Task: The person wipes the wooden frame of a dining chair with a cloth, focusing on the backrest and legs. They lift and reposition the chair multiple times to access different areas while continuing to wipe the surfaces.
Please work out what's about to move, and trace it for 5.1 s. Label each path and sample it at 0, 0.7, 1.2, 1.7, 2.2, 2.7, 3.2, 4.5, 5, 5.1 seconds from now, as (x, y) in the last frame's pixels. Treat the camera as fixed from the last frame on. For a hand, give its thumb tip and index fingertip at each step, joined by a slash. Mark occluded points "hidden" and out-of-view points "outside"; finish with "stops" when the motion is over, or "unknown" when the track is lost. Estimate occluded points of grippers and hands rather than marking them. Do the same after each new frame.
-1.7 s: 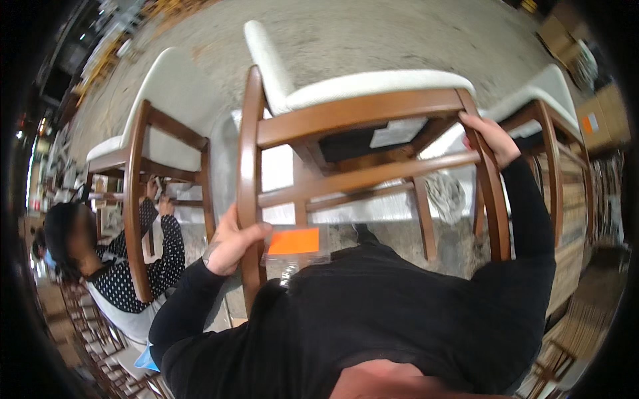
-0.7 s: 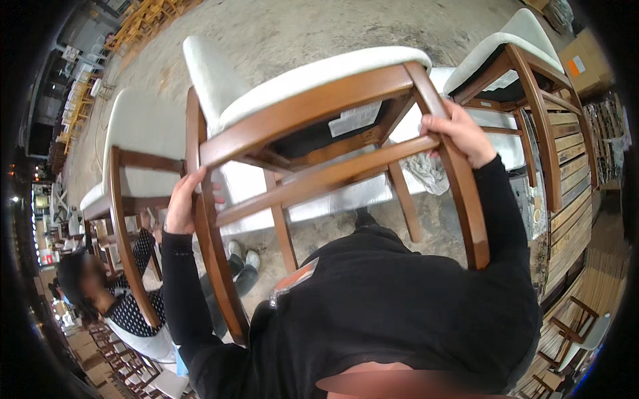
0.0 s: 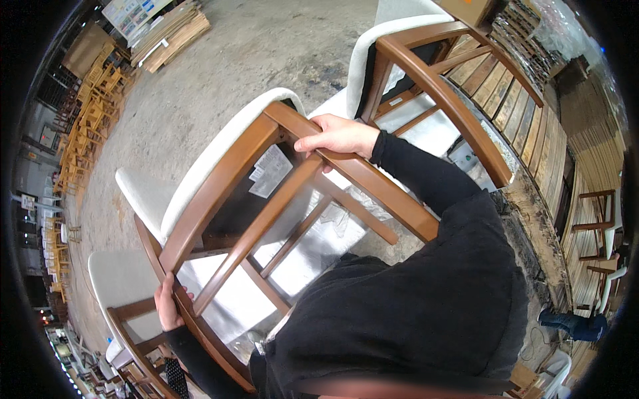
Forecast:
wooden dining chair with white cushions: (245, 199) (257, 220) (253, 211) (252, 209) (253, 242) (241, 259) (247, 253) (228, 286) (210, 294) (217, 304)
grey-white wiping cloth: (344, 221) (344, 221) (355, 215) (464, 196) (360, 209) (255, 155) (197, 278) (229, 156) (140, 201) (137, 196)
left hand: (168, 273)/(174, 279) (230, 346)/(201, 330) (217, 369)/(198, 351) (242, 369)/(224, 357) (253, 366)/(230, 356) (260, 369)/(236, 356) (258, 368)/(237, 357) (264, 364)/(240, 357) stops
right hand: (296, 148)/(300, 144) (404, 180)/(394, 177) (363, 201)/(353, 196) (433, 179)/(429, 151) (339, 167)/(349, 141) (282, 125)/(279, 115) (196, 326)/(186, 322) (229, 117)/(244, 98) (130, 212)/(129, 205) (123, 215)/(125, 206)

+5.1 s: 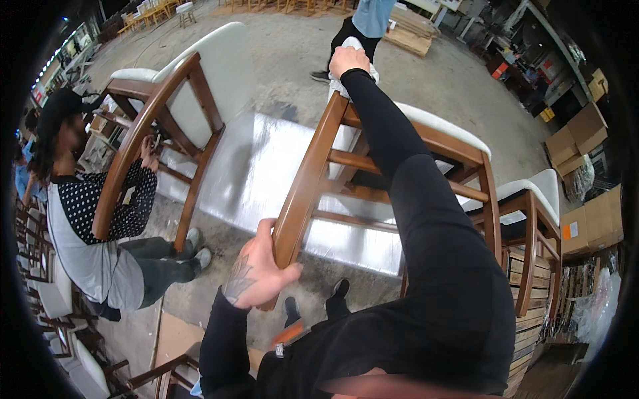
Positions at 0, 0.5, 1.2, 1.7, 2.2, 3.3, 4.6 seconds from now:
wooden dining chair with white cushions: (364, 180) (392, 181) (403, 195) (409, 192) (419, 180) (387, 159) (378, 160)
grey-white wiping cloth: (351, 68) (288, 259) (281, 245) (270, 295) (323, 154) (341, 133) (443, 154)
left hand: (299, 266)/(277, 225) (203, 208)/(236, 211) (267, 253)/(264, 204) (264, 250)/(265, 202) (271, 264)/(264, 208) (267, 250)/(248, 227) (251, 255)/(238, 224)
right hand: (337, 57)/(341, 58) (234, 303)/(228, 269) (264, 229)/(295, 205) (250, 293)/(243, 251) (325, 153)/(335, 137) (345, 129)/(351, 127) (440, 164)/(460, 172)

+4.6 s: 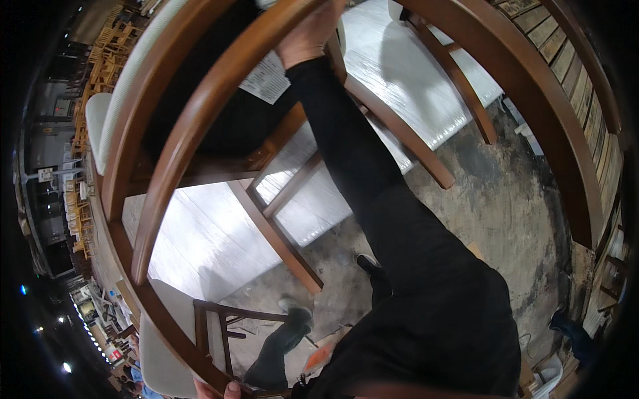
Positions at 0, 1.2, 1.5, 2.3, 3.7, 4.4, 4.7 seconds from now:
wooden dining chair with white cushions: (230, 115) (238, 122) (237, 113) (241, 109) (167, 181) (225, 128) (217, 155)
grey-white wiping cloth: (268, 4) (332, 86) (290, 158) (322, 96) (320, 104) (276, 153) (286, 175)
left hand: (232, 382)/(206, 363) (239, 388)/(207, 367) (241, 385)/(205, 361) (235, 385)/(208, 367) (257, 383)/(216, 356) (250, 397)/(215, 369) outside/(213, 370)
right hand: (286, 14)/outside (323, 101)/(315, 75) (294, 153)/(284, 132) (324, 104)/(333, 87) (298, 103)/(301, 89) (274, 167)/(272, 150) (291, 194)/(285, 181)

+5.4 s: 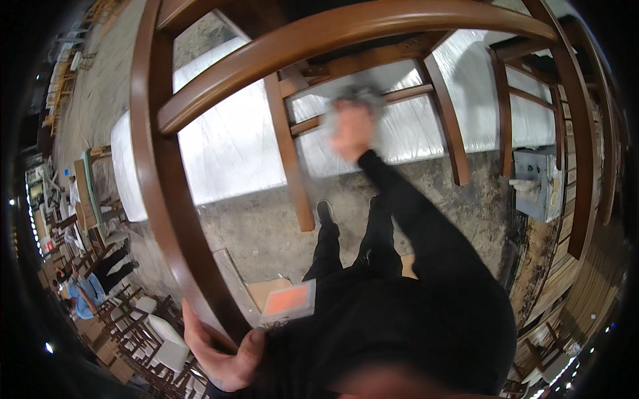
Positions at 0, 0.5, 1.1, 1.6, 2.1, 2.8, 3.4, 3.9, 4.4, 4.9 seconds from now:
wooden dining chair with white cushions: (334, 35) (333, 47) (302, 97) (302, 62) (169, 194) (223, 200) (223, 193) (211, 224) (229, 125) (363, 31)
grey-white wiping cloth: (354, 105) (410, 81) (287, 128) (264, 65) (290, 176) (293, 128) hidden hidden hidden (429, 72)
left hand: (254, 330)/(197, 282) (253, 336)/(188, 283) (247, 335)/(189, 282) (255, 329)/(202, 281) (265, 303)/(196, 253) (282, 280)/(250, 224) (294, 274)/(239, 220) (279, 290)/(227, 232) (270, 298)/(229, 258) (227, 314)/(174, 271)
right hand: (325, 136)/(336, 112) (401, 82)/(412, 82) (273, 161)/(270, 148) (253, 87)/(245, 82) (296, 188)/(283, 172) (294, 130)/(286, 116) (309, 141)/(304, 127) (322, 137)/(318, 123) (314, 211)/(315, 202) (410, 71)/(432, 59)

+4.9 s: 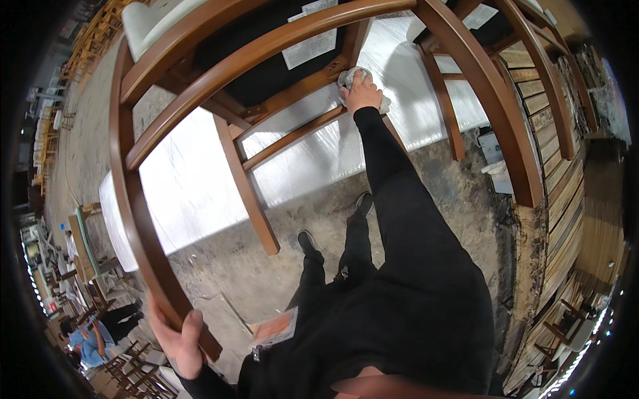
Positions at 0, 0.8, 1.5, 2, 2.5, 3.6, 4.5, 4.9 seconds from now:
wooden dining chair with white cushions: (265, 70) (265, 74) (247, 81) (233, 84) (247, 71) (258, 59) (262, 61) (257, 53)
grey-white wiping cloth: (359, 85) (364, 109) (271, 152) (332, 88) (312, 89) (262, 114) (217, 113) (201, 79)
left hand: (192, 313)/(153, 283) (192, 322)/(152, 293) (199, 314)/(170, 286) (200, 315)/(170, 282) (202, 317)/(164, 289) (192, 311)/(161, 279) (190, 310)/(155, 274) (195, 306)/(167, 272)
right hand: (342, 88)/(360, 72) (364, 109)/(376, 102) (250, 167)/(260, 154) (331, 89)/(340, 82) (304, 95)/(311, 88) (244, 105)/(254, 102) (190, 115)/(196, 99) (199, 75)/(215, 67)

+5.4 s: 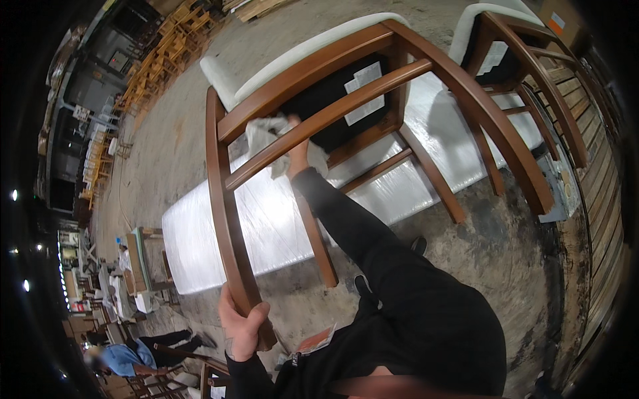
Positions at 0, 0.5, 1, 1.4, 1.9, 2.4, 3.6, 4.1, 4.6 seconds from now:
wooden dining chair with white cushions: (319, 110) (316, 109) (314, 105) (317, 108) (322, 108) hidden (338, 113) stops
grey-white wiping cloth: (278, 142) (339, 111) (336, 122) (365, 129) (341, 178) stops
left hand: (266, 307)/(248, 283) (262, 304)/(246, 284) (258, 301)/(237, 282) (247, 286)/(237, 282) (242, 258)/(201, 234) (515, 53)/(488, 30) (508, 70)/(495, 68) (546, 114)/(529, 103) (392, 175)/(373, 171)
right hand: (274, 120)/(278, 115) (301, 79)/(317, 81) (313, 92)/(324, 83) (376, 106)/(379, 108) (450, 226)/(449, 220) (564, 200)/(558, 200) (558, 228)/(555, 233) (529, 190)/(525, 187) (532, 222)/(532, 223)

